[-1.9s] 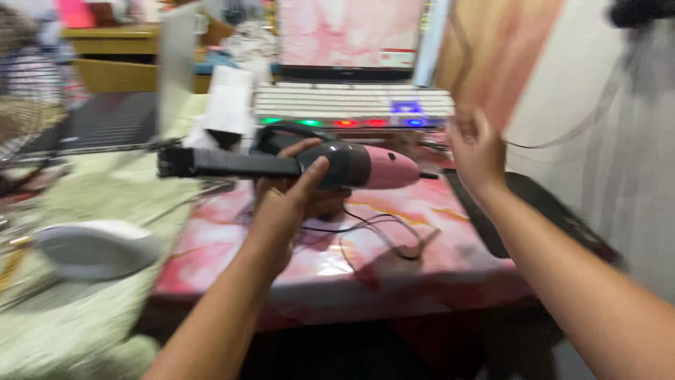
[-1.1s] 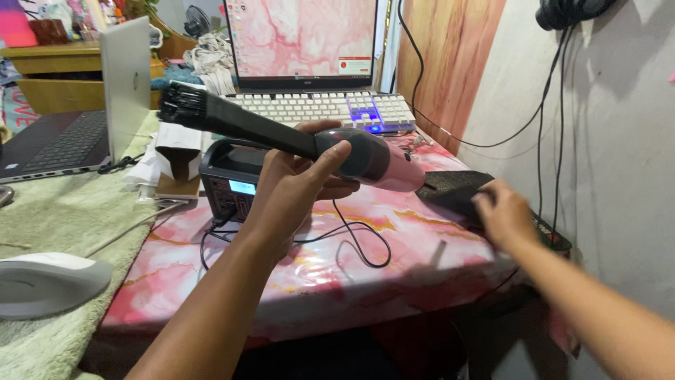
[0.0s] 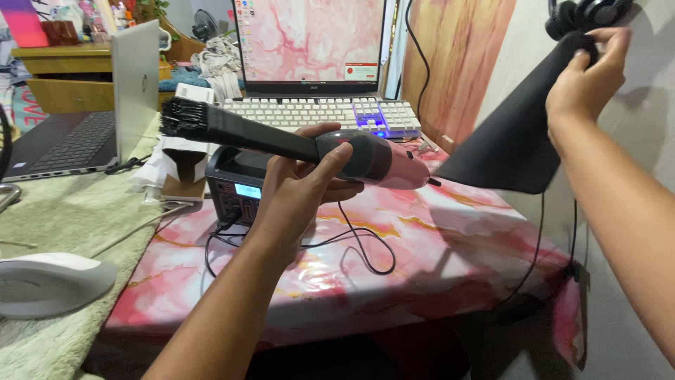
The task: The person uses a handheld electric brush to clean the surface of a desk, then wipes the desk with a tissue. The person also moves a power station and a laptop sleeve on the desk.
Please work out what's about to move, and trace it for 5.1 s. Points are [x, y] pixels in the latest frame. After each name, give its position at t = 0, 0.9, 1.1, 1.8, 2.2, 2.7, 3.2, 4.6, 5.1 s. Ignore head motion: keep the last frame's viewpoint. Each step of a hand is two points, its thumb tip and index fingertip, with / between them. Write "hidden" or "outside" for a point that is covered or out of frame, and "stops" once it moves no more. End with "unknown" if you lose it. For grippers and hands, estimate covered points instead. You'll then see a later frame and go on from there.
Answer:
pink and black handheld electric brush: [325, 152] [273, 121] [300, 116] [235, 197] [157, 242] [149, 245] [249, 176] [342, 163] [355, 167]
black Inplay mouse pad: [515, 135] [525, 153] [525, 156] [381, 57] [139, 141] [120, 217] [107, 239] stops
left hand: [344, 150]/[339, 126] [278, 111]/[281, 94] [307, 103]/[305, 81] [239, 191]/[237, 169] [153, 231]/[168, 221] [152, 237]/[170, 220] [279, 174]/[267, 151] [356, 166]/[343, 145] [371, 171]/[360, 148]
right hand: [579, 57]/[589, 41] [560, 81]/[580, 78] [549, 85]/[566, 84] outside [67, 58]/[52, 24] outside [377, 233]/[370, 221] stops

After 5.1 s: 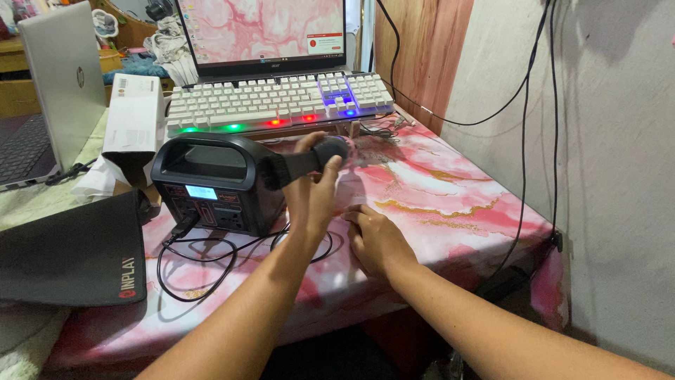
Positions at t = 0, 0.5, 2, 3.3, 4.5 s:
pink and black handheld electric brush: [320, 157] [331, 164] [252, 198] [190, 231] [263, 211]
left hand: [338, 159]/[324, 135] [349, 172]/[334, 147] [273, 200]/[263, 167] [205, 230]/[203, 192] [275, 208]/[262, 182]
right hand: [351, 227]/[344, 217] [351, 228]/[346, 217] [353, 232]/[343, 219] [468, 187]/[457, 199] [322, 174]/[288, 197]

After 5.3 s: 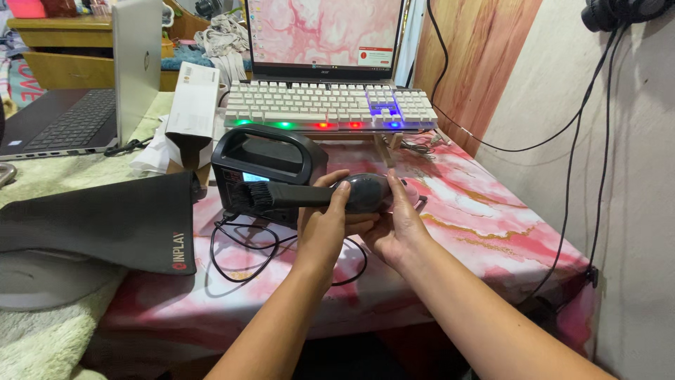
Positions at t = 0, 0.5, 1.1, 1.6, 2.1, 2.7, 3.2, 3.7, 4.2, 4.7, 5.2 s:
pink and black handheld electric brush: [343, 194] [360, 192] [318, 201] [318, 203] [219, 231] [287, 224] [278, 207] [313, 199] [359, 184] [342, 180] [376, 188]
left hand: [345, 185]/[348, 173] [363, 183]/[366, 171] [319, 191]/[325, 175] [310, 189]/[320, 177] [203, 211]/[231, 210] [273, 207]/[297, 206] [269, 192]/[288, 189] [307, 185]/[320, 181] [353, 170]/[362, 168] [340, 164]/[353, 164] [371, 172]/[381, 172]
right hand: [394, 172]/[368, 185] [412, 171]/[383, 185] [372, 174]/[344, 189] [375, 179]/[351, 190] [292, 212]/[268, 236] [352, 208]/[327, 230] [344, 187]/[320, 215] [368, 177]/[348, 205] [407, 165]/[383, 189] [398, 166]/[373, 189] [429, 172]/[403, 193]

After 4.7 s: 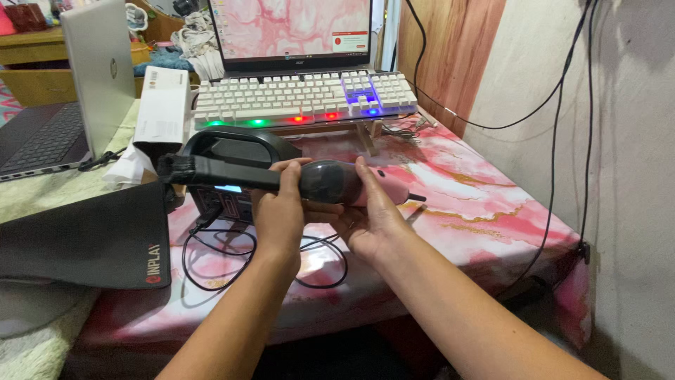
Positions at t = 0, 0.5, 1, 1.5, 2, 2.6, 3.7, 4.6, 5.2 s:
pink and black handheld electric brush: [302, 180] [341, 185] [286, 195] [330, 196] [377, 190] [338, 182] [297, 192] [361, 180] [393, 177]
left hand: [292, 165]/[310, 163] [330, 169]/[342, 167] [274, 179]/[295, 176] [323, 180]/[340, 178] [372, 176]/[385, 174] [327, 167]/[340, 163] [287, 182]/[295, 172] [355, 171]/[360, 163] [389, 169]/[388, 158]
right hand: [362, 159]/[340, 186] [396, 162]/[373, 187] [353, 171]/[331, 199] [392, 180]/[372, 207] [439, 174]/[416, 196] [391, 154]/[372, 185] [342, 157]/[326, 189] [405, 149]/[390, 181] [431, 153]/[416, 177]

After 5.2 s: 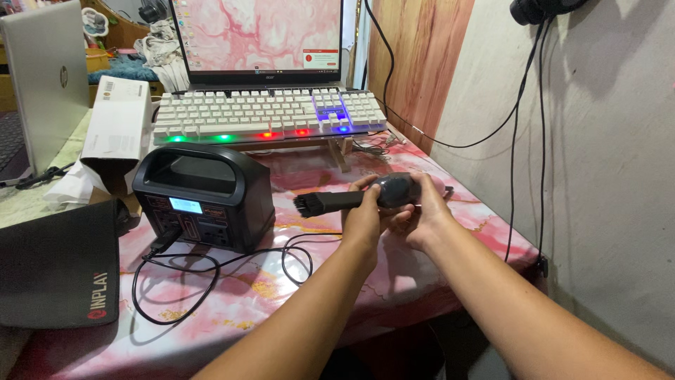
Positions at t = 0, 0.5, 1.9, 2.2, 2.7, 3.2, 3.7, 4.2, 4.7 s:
pink and black handheld electric brush: [377, 193] [278, 201] [315, 195] [317, 196] [310, 198] [315, 198] [301, 205] [306, 204] [324, 200]
left hand: [373, 185]/[372, 174] [274, 193]/[273, 180] [323, 195]/[310, 176] [324, 197]/[311, 178] [316, 198]/[304, 178] [320, 196]/[312, 176] [306, 203]/[298, 183] [308, 203]/[302, 184] [328, 199]/[320, 181]
right hand: [414, 170]/[400, 193] [318, 171]/[309, 196] [343, 164]/[333, 192] [343, 164]/[332, 194] [337, 166]/[325, 186] [343, 165]/[328, 186] [331, 169]/[318, 194] [337, 170]/[324, 196] [352, 166]/[338, 192]

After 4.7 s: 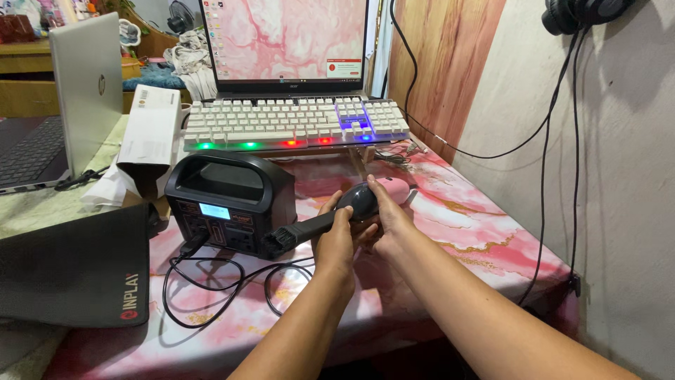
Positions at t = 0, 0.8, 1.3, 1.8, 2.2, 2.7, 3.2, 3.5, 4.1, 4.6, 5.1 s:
pink and black handheld electric brush: [343, 210] [347, 206] [379, 200] [373, 196] [338, 197] [359, 195] [373, 194] [375, 195] [363, 198] [324, 213] [312, 220]
left hand: [348, 210]/[340, 191] [351, 205]/[342, 186] [387, 197]/[376, 182] [381, 192]/[372, 177] [343, 195]/[330, 180] [366, 191]/[355, 176] [380, 192]/[370, 178] [382, 191]/[371, 176] [371, 194]/[364, 180] [324, 213]/[320, 195] [311, 218]/[310, 203]
right hand: [371, 176]/[357, 201] [377, 178]/[369, 201] [408, 173]/[399, 195] [401, 168]/[391, 190] [361, 171]/[349, 194] [386, 166]/[374, 188] [400, 167]/[388, 192] [402, 167]/[391, 191] [393, 170]/[386, 192] [356, 184]/[352, 201] [341, 190]/[356, 201]

